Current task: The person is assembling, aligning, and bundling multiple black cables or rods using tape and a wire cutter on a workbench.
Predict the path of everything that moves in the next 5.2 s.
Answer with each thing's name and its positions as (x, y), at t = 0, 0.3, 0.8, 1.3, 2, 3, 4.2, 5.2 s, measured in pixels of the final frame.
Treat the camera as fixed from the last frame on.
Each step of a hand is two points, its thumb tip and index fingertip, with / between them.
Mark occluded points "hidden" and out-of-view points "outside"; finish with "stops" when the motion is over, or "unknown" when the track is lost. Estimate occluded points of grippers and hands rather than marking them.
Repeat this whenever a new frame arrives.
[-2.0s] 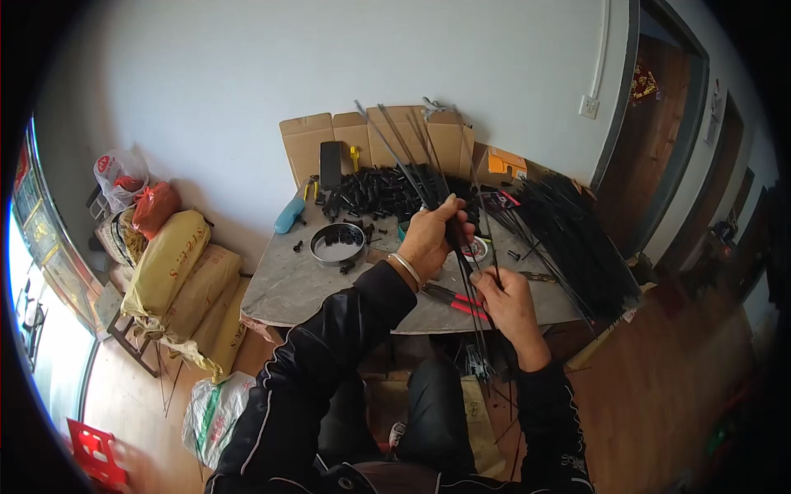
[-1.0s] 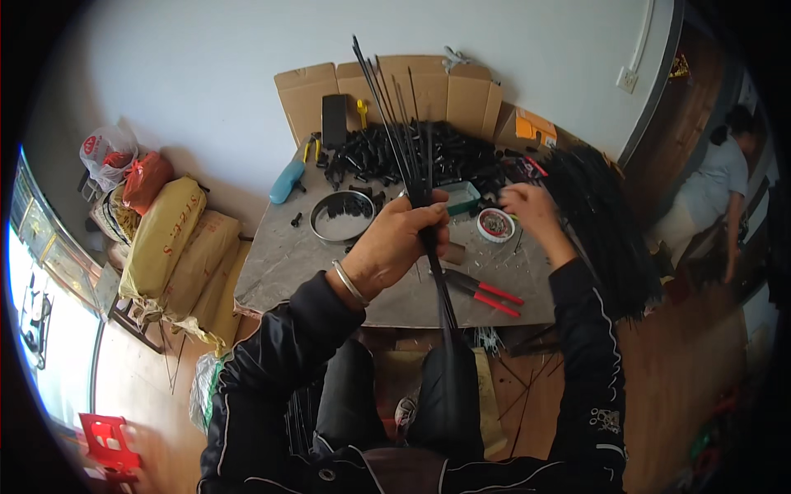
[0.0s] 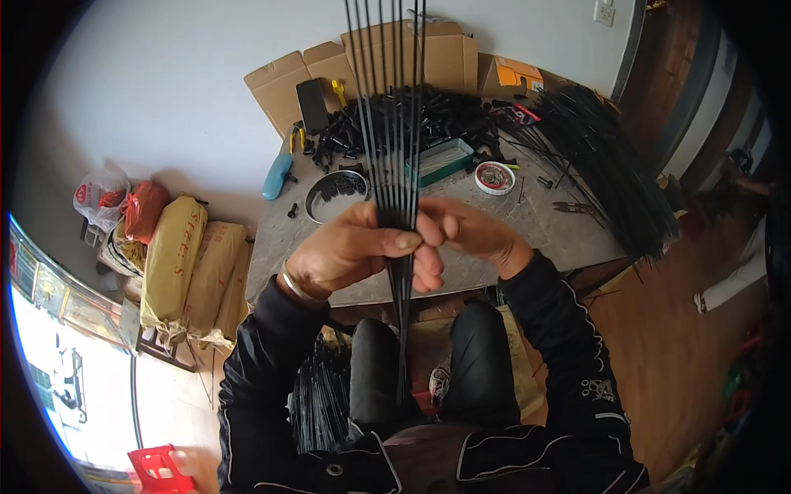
bundle of black umbrella ribs: (397, 216) (368, 231) (421, 252) (418, 265) (399, 238) (398, 237) (412, 243) (405, 255)
thin metal wire: hidden hidden hidden hidden hidden (434, 223) (443, 227) (416, 233)
left hand: (409, 238)/(436, 238) (386, 280)/(413, 278) (436, 293)/(449, 289) (431, 313)/(430, 241) (418, 249)/(425, 230) (412, 235)/(419, 226) (435, 258)/(440, 230) (424, 275)/(422, 228)
right hand: (438, 230)/(388, 216) (400, 208)/(393, 191) (417, 201)/(395, 186) (400, 268)/(392, 273) (430, 225)/(417, 214) (460, 223)/(442, 213) (462, 225)/(453, 217) (422, 248)/(432, 226)

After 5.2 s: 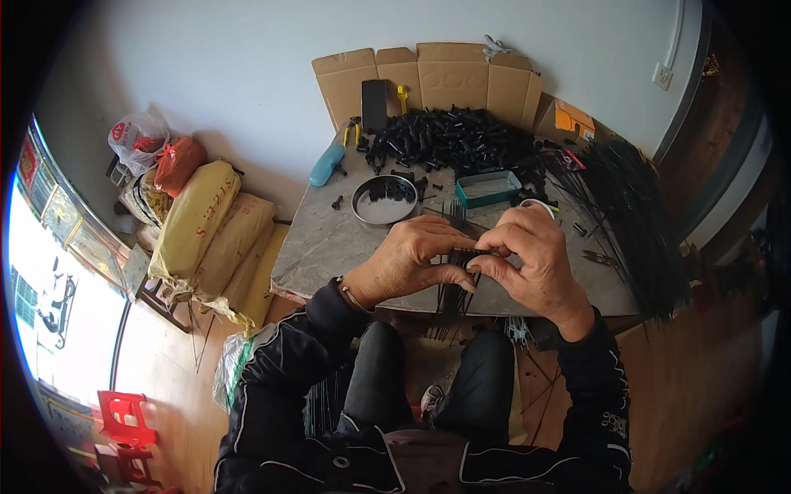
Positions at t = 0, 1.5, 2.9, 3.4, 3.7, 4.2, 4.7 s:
bundle of black umbrella ribs: (455, 269) (461, 283) (460, 304) (461, 304) (460, 304) hidden hidden
left hand: (466, 291)/(474, 248) (467, 323)/(461, 256) (462, 343)/(469, 277) stops
right hand: (473, 266)/(489, 248) (490, 188)/(492, 186) (486, 221)/(485, 216) (504, 221)/(502, 215) (488, 203)/(488, 201) (492, 178)/(493, 176) (504, 228)/(497, 224)

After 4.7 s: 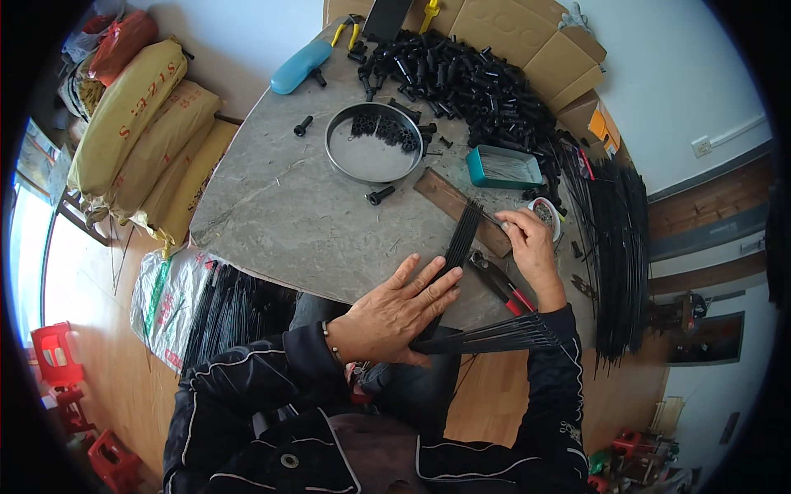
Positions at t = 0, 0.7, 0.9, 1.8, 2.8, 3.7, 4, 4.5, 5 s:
bundle of black umbrella ribs: hidden hidden (435, 320) hidden (434, 319) (366, 329) (387, 402) (477, 324) (384, 327)
thin metal wire: (489, 216) (488, 215) (488, 215) (481, 207) (479, 204) hidden hidden (529, 259) hidden
right hand: (509, 224)/(503, 215) (509, 224)/(503, 215) (509, 224)/(502, 214) (501, 212)/(496, 206) (496, 212)/(495, 201) (410, 388)/(399, 388) (393, 411)/(382, 401) (371, 426)/(363, 399) (348, 388)/(349, 387)

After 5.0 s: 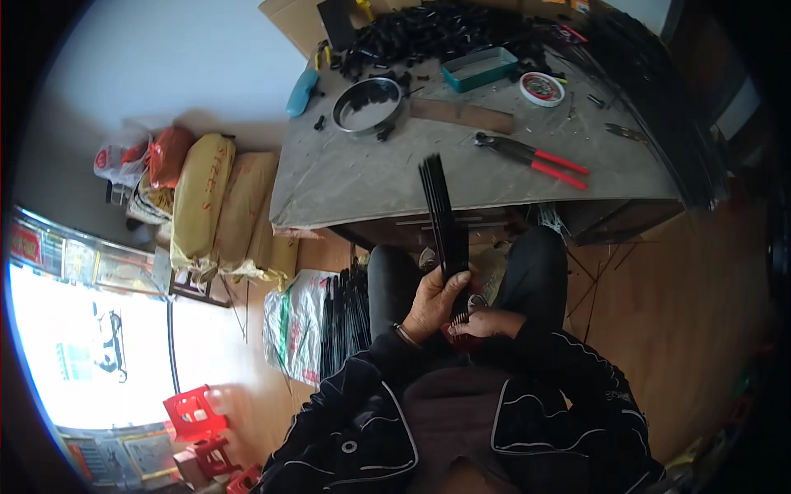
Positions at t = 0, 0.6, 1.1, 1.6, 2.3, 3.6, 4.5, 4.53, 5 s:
bundle of black umbrella ribs: (452, 253) (497, 278) (484, 305) (479, 300) (474, 280) (496, 288) (494, 291) (495, 295) (487, 286)
left hand: (463, 273)/(472, 267) (478, 252)/(517, 261) (497, 256)/(503, 245) (479, 254)/(492, 243) (368, 77)/(375, 71) (415, 66)/(415, 54) (425, 81)/(430, 74) (426, 81)/(430, 74) (466, 165)/(471, 150)
right hand: (449, 333)/(453, 334) (556, 153)/(508, 138) (516, 238)/(514, 237) (537, 240)/(529, 243) (471, 264)/(461, 259) (492, 268)/(481, 265) (489, 269)/(477, 267) (489, 271)/(477, 268) (486, 255)/(481, 251)

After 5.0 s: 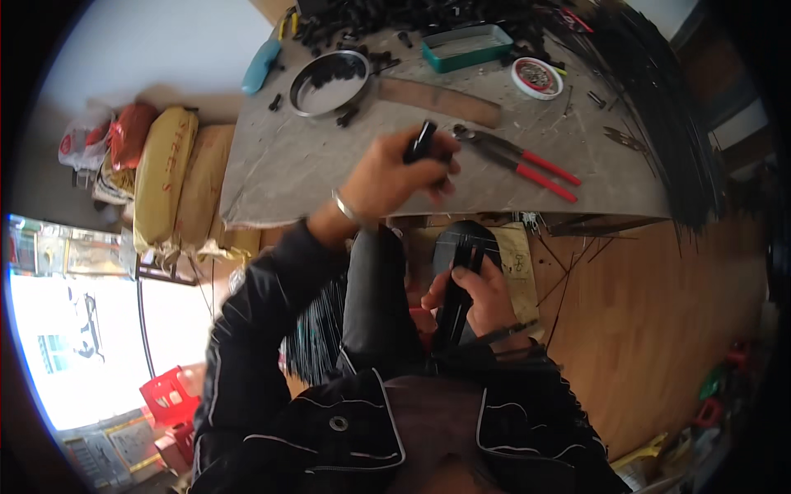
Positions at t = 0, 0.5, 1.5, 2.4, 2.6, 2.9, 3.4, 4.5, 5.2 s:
bundle of black umbrella ribs: (455, 303) (422, 339) (422, 339) (421, 338) (422, 337) (422, 337) (419, 339) (428, 320) (431, 330)
black plastic umbrella runner: (421, 142) (371, 248) (373, 240) (377, 239) (373, 234) (375, 235) (374, 237) (377, 269) (381, 281)
left hand: (439, 165)/(448, 146) (396, 255)/(402, 239) (406, 249)/(404, 233) (409, 250)/(408, 233) (403, 242)/(405, 227) (406, 241)/(408, 228) (410, 250)/(409, 241) (409, 283)/(410, 263) (413, 290)/(419, 269)
right hand: (456, 269)/(450, 261) (419, 298)/(412, 292) (420, 300)/(416, 294) (420, 297)/(417, 292) (421, 296)/(419, 290) (423, 294)/(418, 291) (419, 295)/(418, 288) (413, 304)/(407, 295) (413, 305)/(414, 280)

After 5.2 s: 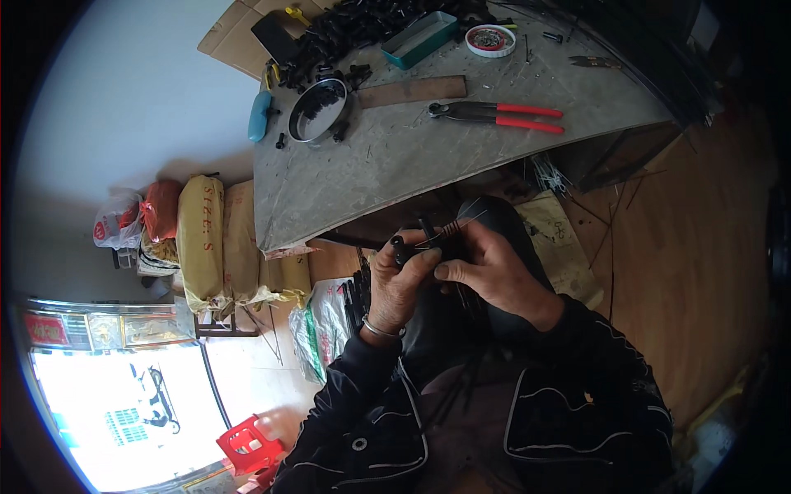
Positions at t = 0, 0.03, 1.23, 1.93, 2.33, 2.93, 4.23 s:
bundle of black umbrella ribs: (460, 287) (459, 286) (448, 299) (452, 302) (449, 304) (454, 295) (437, 281)
black plastic umbrella runner: (400, 249) (401, 249) (408, 194) (408, 199) (407, 208) (418, 209) (428, 189)
thin metal wire: (450, 230) (449, 229) hidden hidden hidden (442, 228) (465, 214)
left hand: (431, 251)/(433, 232) (432, 251)/(435, 232) (418, 201)/(426, 170) (406, 204)/(420, 178) (391, 203)/(418, 190) (431, 249)/(426, 221) (436, 227)/(418, 204)
right hand: (435, 265)/(433, 244) (434, 264)/(432, 240) (426, 256)/(429, 244) (433, 254)/(433, 244) (430, 255)/(431, 249) (435, 257)/(433, 244) (428, 233)/(427, 206)

